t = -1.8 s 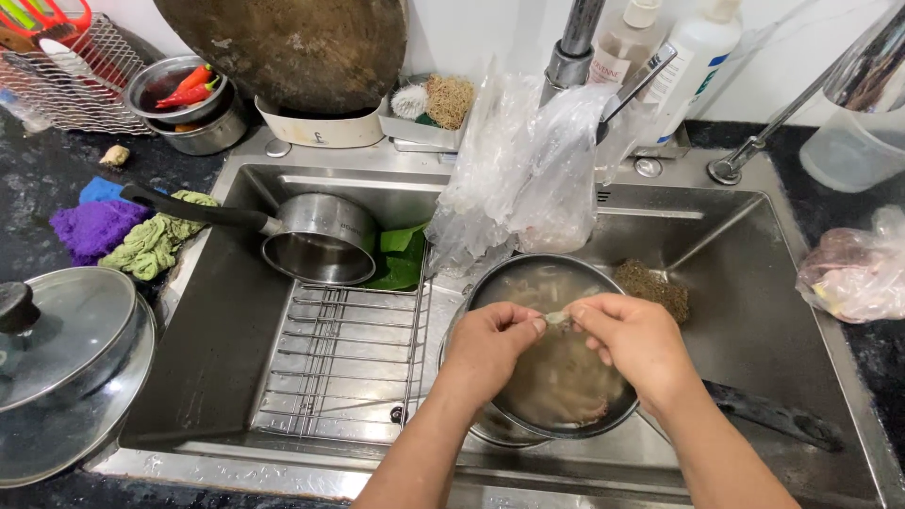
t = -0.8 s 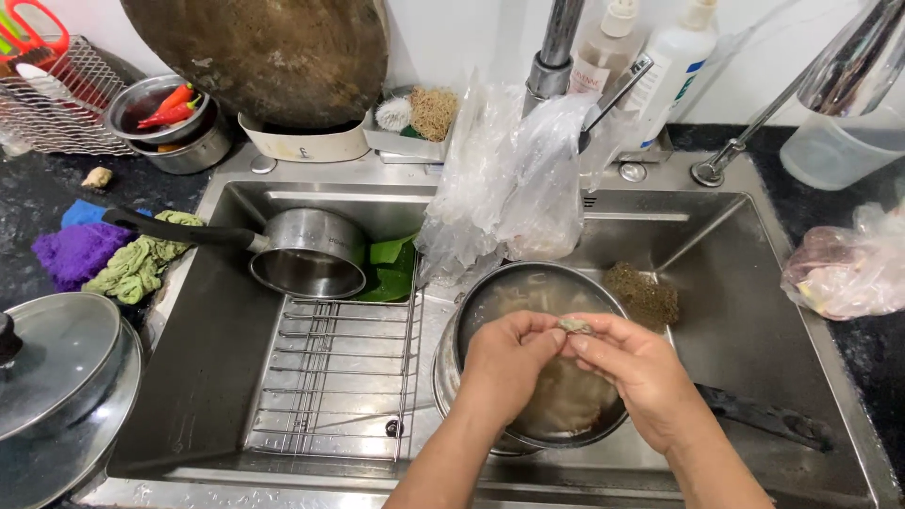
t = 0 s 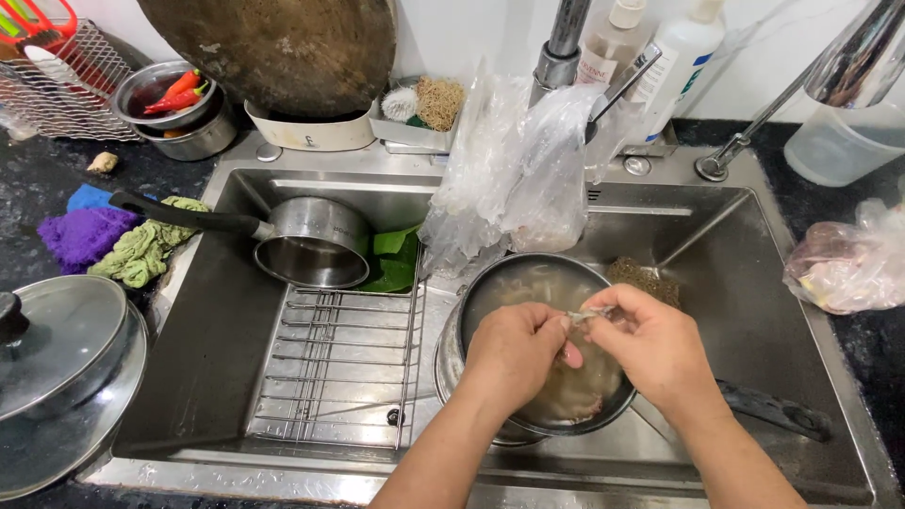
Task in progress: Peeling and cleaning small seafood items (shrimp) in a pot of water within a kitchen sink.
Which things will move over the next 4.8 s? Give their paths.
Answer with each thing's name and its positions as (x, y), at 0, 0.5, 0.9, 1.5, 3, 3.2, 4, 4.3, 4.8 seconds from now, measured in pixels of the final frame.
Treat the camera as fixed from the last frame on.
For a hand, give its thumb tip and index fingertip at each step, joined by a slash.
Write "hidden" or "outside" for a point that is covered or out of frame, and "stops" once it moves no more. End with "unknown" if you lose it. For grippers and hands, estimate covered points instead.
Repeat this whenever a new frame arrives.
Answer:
small raw shrimp: (577, 317) (610, 257) (604, 300) (596, 348) (547, 321) (547, 314) (539, 311) (538, 309) (551, 316)
piece of shrimp shell: hidden (672, 254) (826, 326) hidden hidden hidden hidden hidden hidden
left hand: (564, 320)/(571, 336) (586, 270)/(597, 274) (525, 341)/(522, 329) (584, 353)/(585, 341) (528, 319)/(531, 309) (527, 318)/(532, 304) (522, 313)/(522, 288) (527, 312)/(526, 281) (521, 307)/(521, 294)
right hand: (594, 326)/(588, 314) (652, 279)/(641, 273) (796, 333)/(783, 316) outside/(892, 327) (559, 322)/(549, 332) (569, 317)/(560, 323) (559, 323)/(546, 305) (546, 324)/(539, 313) (560, 330)/(554, 312)

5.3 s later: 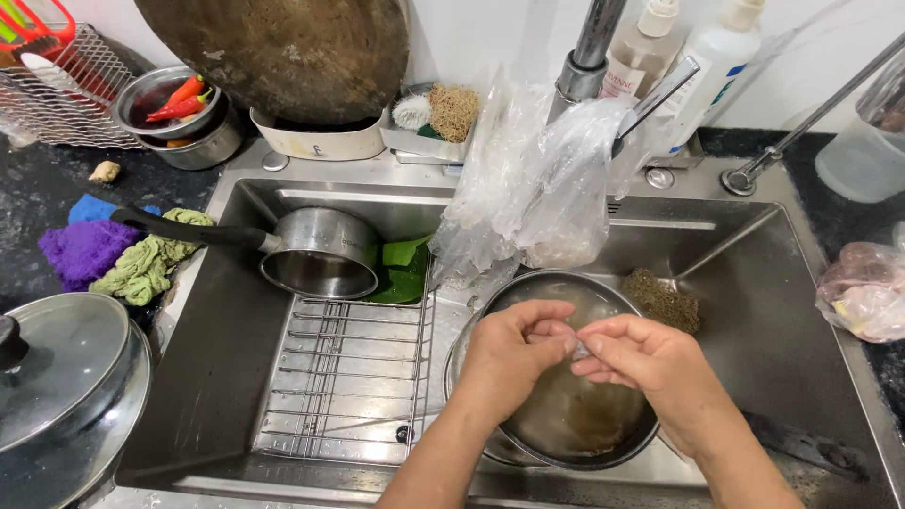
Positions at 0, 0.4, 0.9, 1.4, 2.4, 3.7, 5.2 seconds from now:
small raw shrimp: (580, 351) (580, 358) (571, 360) (566, 356) (558, 338) (555, 323) (591, 348)
left hand: (567, 343)/(567, 311) (569, 352)/(574, 319) (564, 349)/(567, 315) (561, 344)/(562, 312) (556, 329)/(553, 301) (538, 322)/(542, 289) (580, 349)/(580, 332)
right hand: (602, 339)/(584, 338) (586, 337)/(582, 345) (584, 359)/(576, 341) (576, 342)/(571, 329) (570, 345)/(565, 322) (581, 325)/(567, 325) (606, 355)/(594, 347)

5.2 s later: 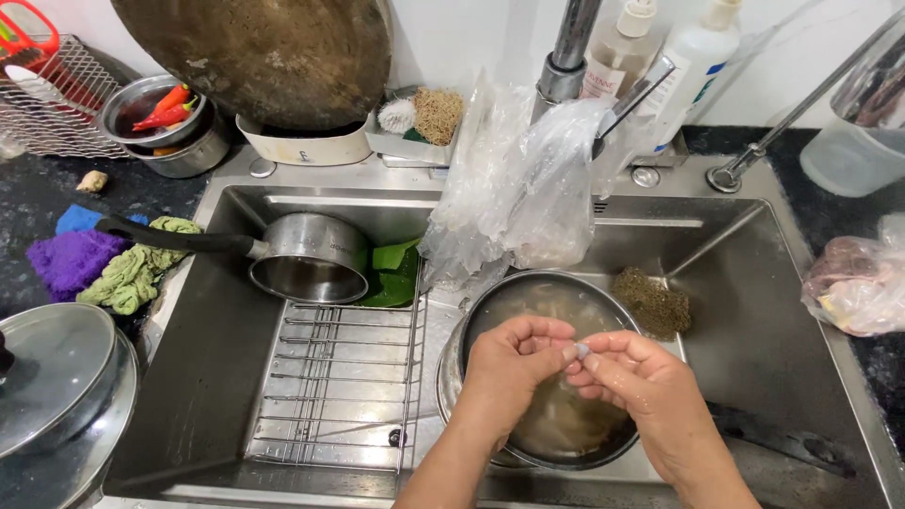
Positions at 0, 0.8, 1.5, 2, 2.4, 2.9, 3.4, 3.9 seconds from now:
left hand: (568, 351)/(568, 334) (570, 362)/(577, 355) (567, 344)/(566, 342) (565, 344)/(567, 338) (563, 332)/(565, 327) (527, 380)/(530, 376) (529, 399)/(529, 403) (535, 402)/(528, 398)
right hand: (595, 357)/(583, 349) (592, 360)/(577, 368) (584, 365)/(576, 358) (590, 359)/(580, 358) (597, 353)/(587, 351) (568, 354)/(570, 346) (835, 400)/(823, 373) (642, 424)/(618, 407)

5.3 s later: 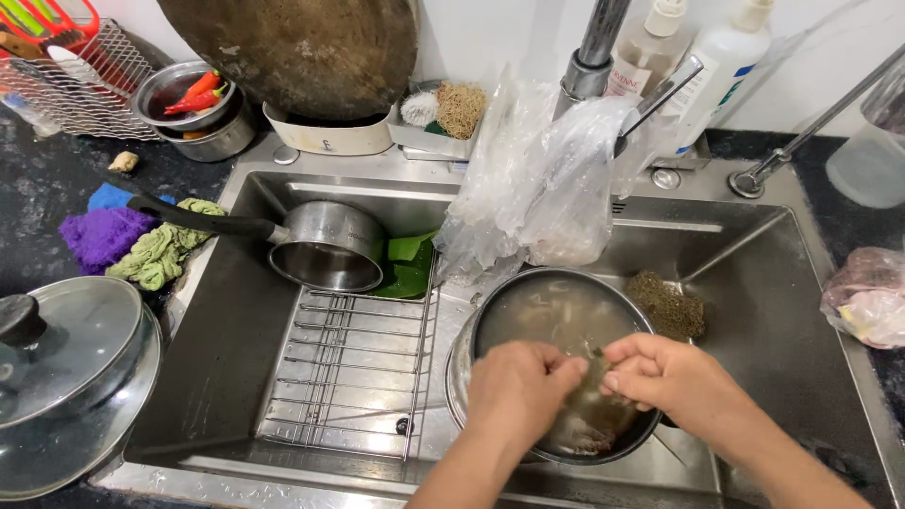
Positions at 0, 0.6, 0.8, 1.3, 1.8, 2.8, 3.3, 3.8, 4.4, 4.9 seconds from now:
small raw shrimp: (595, 362) (587, 382) (586, 386) (573, 361) (577, 366) (568, 348) (563, 348) (564, 348) (550, 352) (579, 343)
left hand: (577, 363)/(563, 361) (574, 384)/(563, 364) (574, 369)/(566, 372) (559, 348)/(556, 351) (560, 340)/(561, 346) (568, 364)/(567, 346) (563, 365)/(563, 343) (565, 367)/(564, 346) (546, 362)/(546, 345) (563, 347)/(561, 332)
right hand: (610, 379)/(604, 364) (604, 387)/(588, 363) (595, 387)/(583, 362) (581, 377)/(571, 349) (586, 362)/(573, 342) (609, 321)/(597, 302) (583, 356)/(568, 338) (594, 345)/(579, 334) (594, 340)/(582, 329) (627, 349)/(614, 332)

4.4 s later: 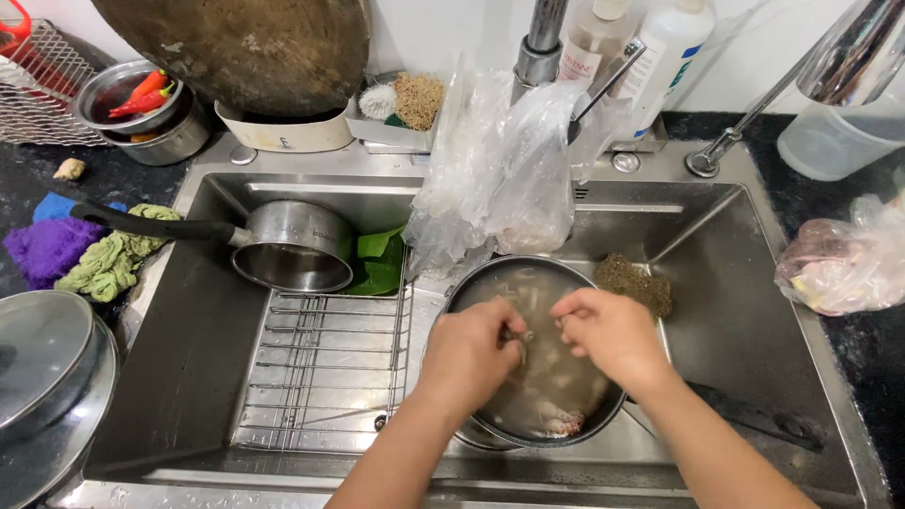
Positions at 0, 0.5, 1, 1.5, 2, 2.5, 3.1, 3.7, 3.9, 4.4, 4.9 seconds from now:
small raw shrimp: (520, 339) (548, 328) (553, 326) (558, 317) (555, 324) (553, 330) (558, 326) (555, 325) (552, 326) (528, 302) (516, 313)
left hand: (517, 349)/(516, 333) (532, 334)/(530, 319) (537, 332)/(533, 318) (534, 325)/(532, 312) (506, 348)/(512, 340) (539, 340)/(536, 325) (543, 332)/(548, 331) (542, 329)/(547, 329) (541, 330)/(547, 330) (514, 298)/(523, 302) (504, 312)/(509, 312)
right hand: (564, 325)/(553, 316) (595, 331)/(582, 316) (582, 340)/(578, 327) (589, 318)/(572, 308) (575, 316)/(572, 311) (556, 346)/(543, 329) (566, 335)/(559, 323) (569, 337)/(552, 323) (570, 328)/(553, 325) (599, 327)/(593, 326) (577, 383)/(569, 364)

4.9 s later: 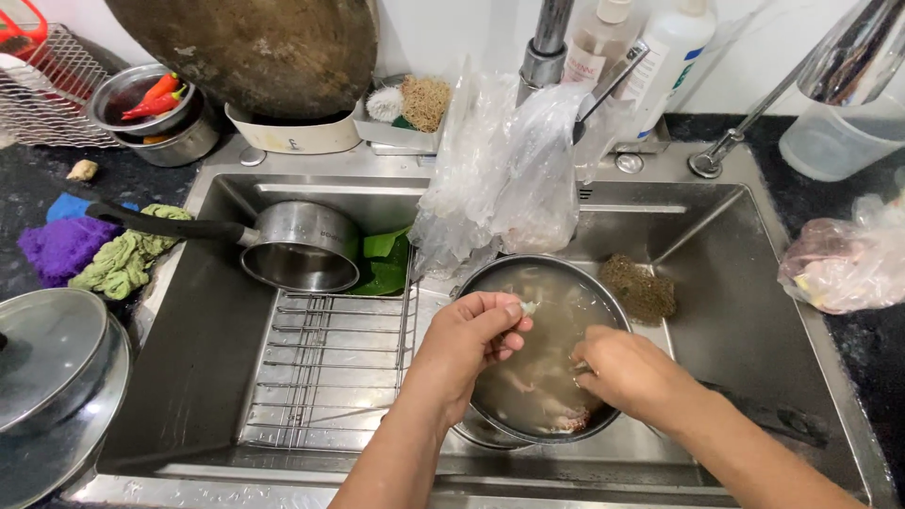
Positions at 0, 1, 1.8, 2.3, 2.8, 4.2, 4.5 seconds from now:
small raw shrimp: (526, 308) (524, 297) (562, 324) (567, 348) (540, 348) (544, 317) (547, 323)
left hand: (513, 307)/(519, 308) (505, 293)/(517, 297) (540, 317)/(547, 309) (559, 324)/(552, 323) (527, 320)/(521, 325) (527, 310)/(528, 305) (528, 314)/(529, 308)
right hand: (584, 380)/(577, 361) (652, 281)/(619, 278) unknown

